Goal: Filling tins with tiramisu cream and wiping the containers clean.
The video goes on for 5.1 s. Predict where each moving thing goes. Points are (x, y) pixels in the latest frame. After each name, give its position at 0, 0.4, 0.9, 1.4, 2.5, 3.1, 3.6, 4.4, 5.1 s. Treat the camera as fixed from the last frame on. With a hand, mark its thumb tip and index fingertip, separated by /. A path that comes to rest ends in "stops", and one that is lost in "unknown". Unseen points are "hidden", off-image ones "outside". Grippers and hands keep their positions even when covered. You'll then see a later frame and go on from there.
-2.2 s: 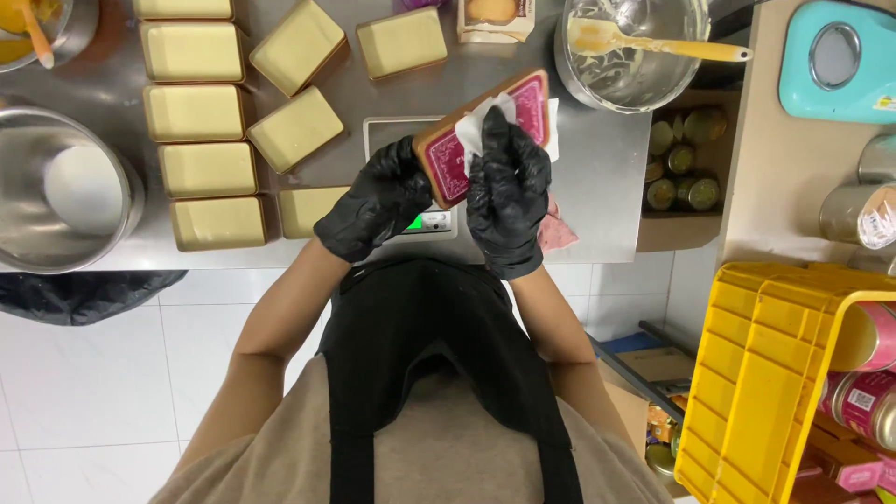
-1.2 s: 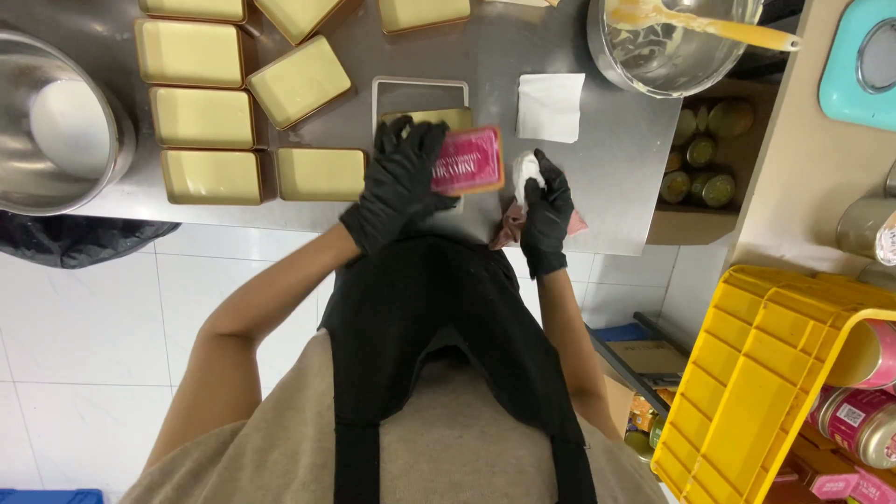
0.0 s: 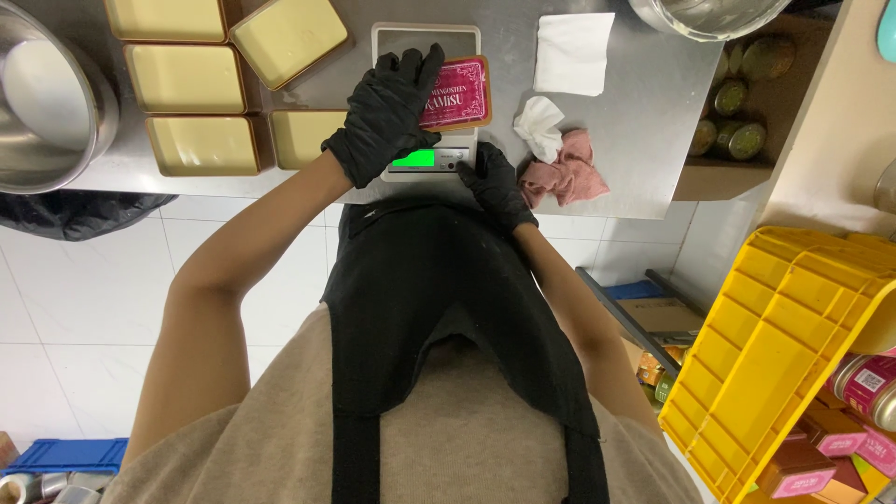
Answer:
pink tiramisu tin lid: (440, 94) (437, 100) (475, 100) (520, 85) (459, 103) (394, 90) (412, 92) (418, 86) (418, 86)
rectangular gold tin: (440, 102) (438, 107) (475, 109) (517, 95) (457, 114) (396, 99) (411, 98) (419, 92) (419, 92)
left hand: (433, 146)/(433, 48) (419, 137)/(444, 49) (446, 140)/(477, 41) (463, 116)/(433, 10) (433, 162)/(429, 41) (383, 155)/(353, 41) (397, 148)/(379, 41) (391, 124)/(363, 8) (325, 99)/(296, 47)
right hand: (458, 165)/(468, 149) (493, 145)/(495, 113) (506, 120)/(516, 80) (554, 120)/(560, 73) (502, 127)/(512, 74) (453, 167)/(474, 121) (478, 157)/(479, 138) (504, 144)/(509, 118) (531, 153)/(540, 122)

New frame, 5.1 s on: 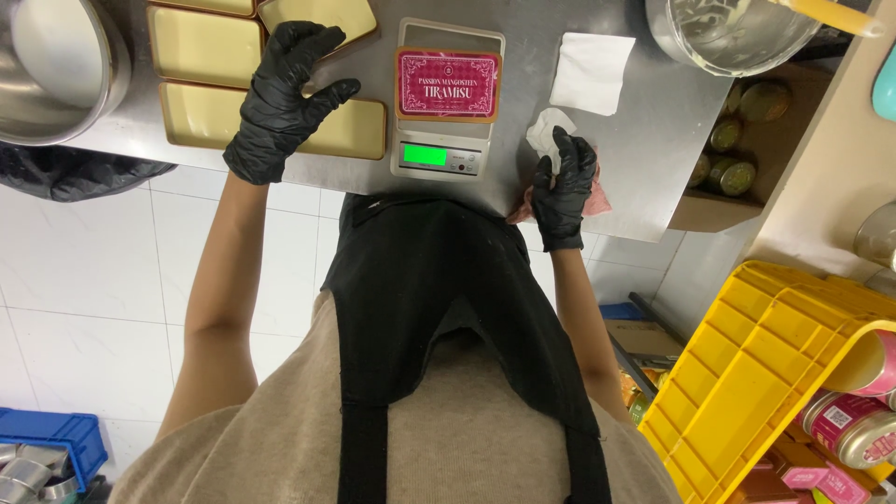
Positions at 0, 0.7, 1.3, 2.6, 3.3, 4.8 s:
pink tiramisu tin lid: (448, 85) (448, 86) (537, 124) (601, 103) stops
rectangular gold tin: (448, 91) (448, 92) (533, 129) (595, 106) stops
crumpled white tissue: (549, 134) (548, 151) (577, 157) (590, 163) (558, 68) hidden
rectangular gold tin: hidden hidden outside outside (517, 16) (489, 163)
left hand: (356, 89)/(336, 35) (424, 137)/(429, 29) (499, 151)/(539, 85) outside (490, 84)/outside (448, 183)/(482, 85)
right hand: (546, 163)/(558, 133) (545, 164)/(560, 150) (567, 165)/(582, 162) (589, 170)/(598, 166) (547, 77)/(566, 66) (519, 136)/(479, 125)

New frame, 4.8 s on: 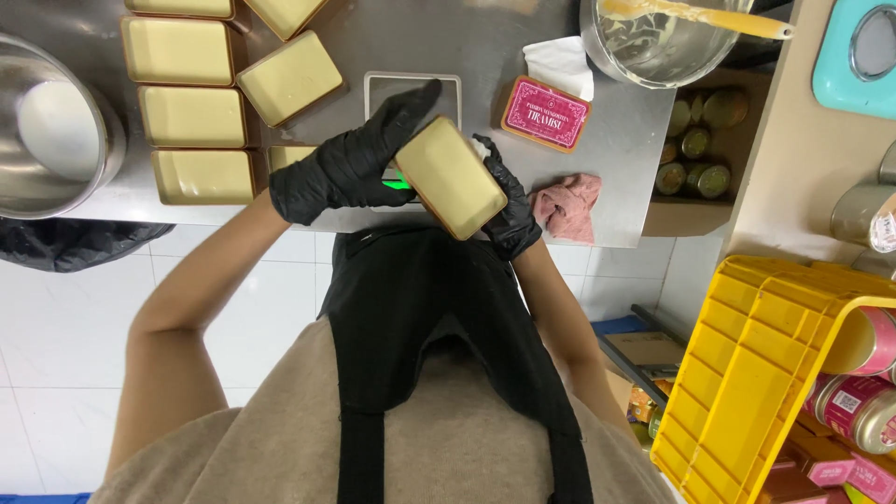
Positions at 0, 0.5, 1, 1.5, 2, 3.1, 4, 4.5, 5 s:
crumpled white tissue: hidden (482, 150) (450, 138) (459, 172) (466, 197) (510, 178) hidden hidden (491, 106)
rectangular gold tin: (451, 176) (433, 159) (435, 205) (447, 185) (432, 126) (436, 138) (439, 136) (435, 131) (441, 127)
left hand: (418, 199)/(436, 108) (410, 140)/(398, 98) (432, 178)/(430, 124) (438, 156)/(416, 103) (408, 115)/(392, 87) (395, 139)/(393, 128) (413, 100)/(416, 95) (403, 103)/(414, 93) (462, 103)/(460, 89)
right hand: (482, 151)/(445, 144) (481, 163)/(487, 142) (476, 138)/(458, 129) (478, 155)/(454, 148) (476, 198)/(471, 175) (479, 143)/(484, 148) (424, 101)/(418, 91) (468, 109)/(464, 99) (484, 105)/(482, 92)

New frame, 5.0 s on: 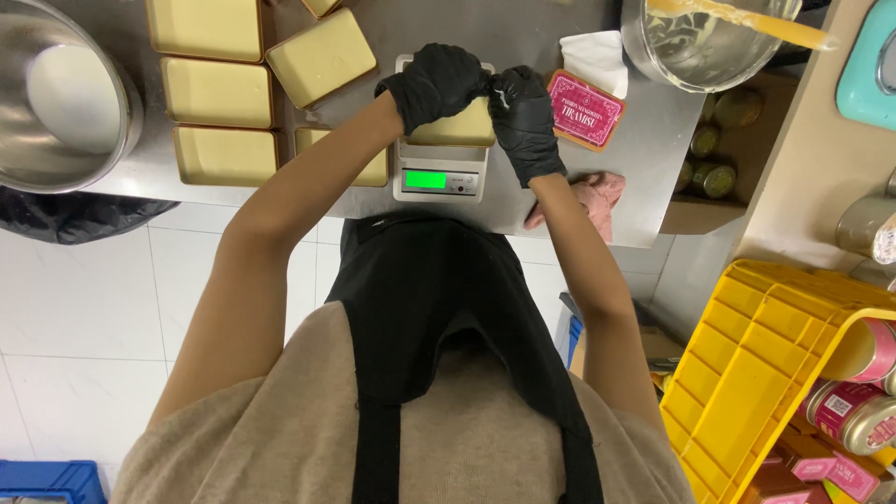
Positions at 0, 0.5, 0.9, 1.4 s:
crumpled white tissue: (503, 98) (506, 140) (491, 170) hidden
right hand: (495, 97)/(495, 83) (498, 129)/(505, 127) (477, 156)/(482, 151) (432, 164)/(429, 153)

